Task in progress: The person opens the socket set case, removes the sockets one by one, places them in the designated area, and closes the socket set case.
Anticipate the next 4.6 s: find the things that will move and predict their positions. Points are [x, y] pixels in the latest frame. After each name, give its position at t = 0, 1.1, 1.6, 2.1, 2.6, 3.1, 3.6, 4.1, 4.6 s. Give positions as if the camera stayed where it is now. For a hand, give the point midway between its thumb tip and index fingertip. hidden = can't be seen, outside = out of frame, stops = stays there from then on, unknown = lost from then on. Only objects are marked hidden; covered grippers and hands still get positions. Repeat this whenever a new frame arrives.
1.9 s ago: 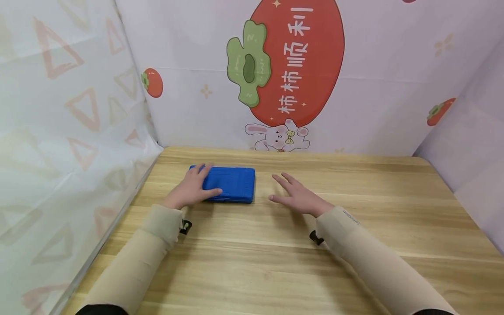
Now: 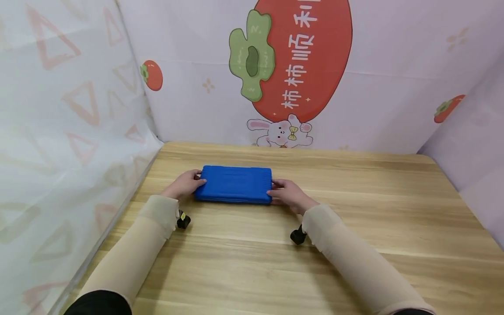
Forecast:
blue plastic socket set case: [234, 185] [260, 193] [263, 193] stops
left hand: [202, 176] [227, 183] [239, 178] [247, 194] [245, 193] [244, 190] unknown
right hand: [269, 187] [297, 196] [309, 195] [281, 226] [273, 214] [269, 209] [270, 210] [268, 212] [275, 212]

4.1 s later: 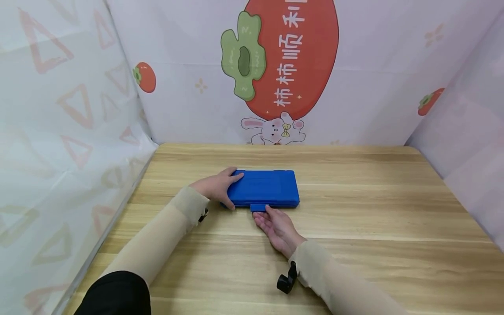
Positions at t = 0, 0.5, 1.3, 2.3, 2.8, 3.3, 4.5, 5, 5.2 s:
blue plastic socket set case: [261, 188] [262, 188] [261, 186] [261, 180] [260, 188] [260, 197] [261, 198] stops
left hand: [241, 191] [238, 188] [233, 170] [227, 157] [224, 157] [232, 171] unknown
right hand: [266, 207] [272, 206] [289, 191] [284, 194] [282, 211] [284, 216] [282, 215] [293, 169] [293, 166]

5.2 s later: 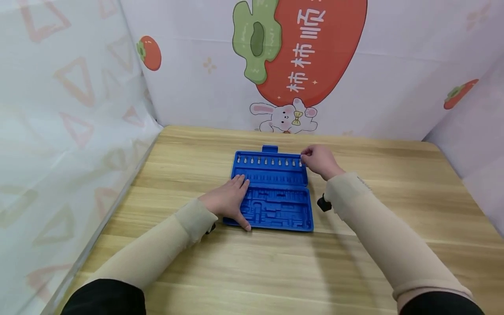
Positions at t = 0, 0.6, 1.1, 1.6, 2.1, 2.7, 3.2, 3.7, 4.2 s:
small metal bit socket: [301, 163] [296, 160] [299, 157] [303, 157] hidden hidden [294, 156] [295, 154] hidden

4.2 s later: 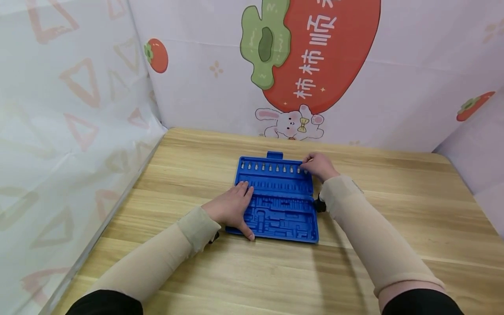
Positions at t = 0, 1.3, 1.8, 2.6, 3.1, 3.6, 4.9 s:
small metal bit socket: hidden [306, 164] [311, 163] [325, 180] stops
right hand: [305, 167] [307, 164] [311, 159] [325, 180] [326, 182] [326, 182] [306, 169]

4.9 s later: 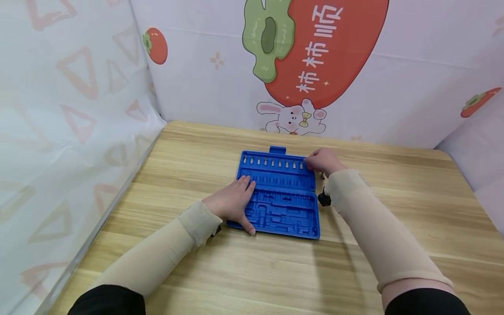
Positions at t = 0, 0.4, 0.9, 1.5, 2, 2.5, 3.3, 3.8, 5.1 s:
small metal bit socket: [302, 165] [301, 166] [301, 166] [301, 165] [304, 160] [323, 165] [328, 176] stops
right hand: [308, 164] [303, 165] [304, 163] [304, 160] [308, 154] [323, 159] [328, 172] stops

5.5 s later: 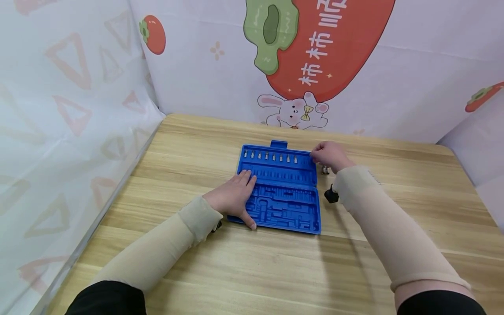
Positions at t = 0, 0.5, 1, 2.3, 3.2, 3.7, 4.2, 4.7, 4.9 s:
small metal bit socket: [295, 159] [295, 158] [295, 159] [297, 150] [325, 155] [336, 165] [332, 170] stops
right hand: [314, 155] [298, 156] [296, 157] [300, 144] [327, 150] [336, 161] [334, 165] stops

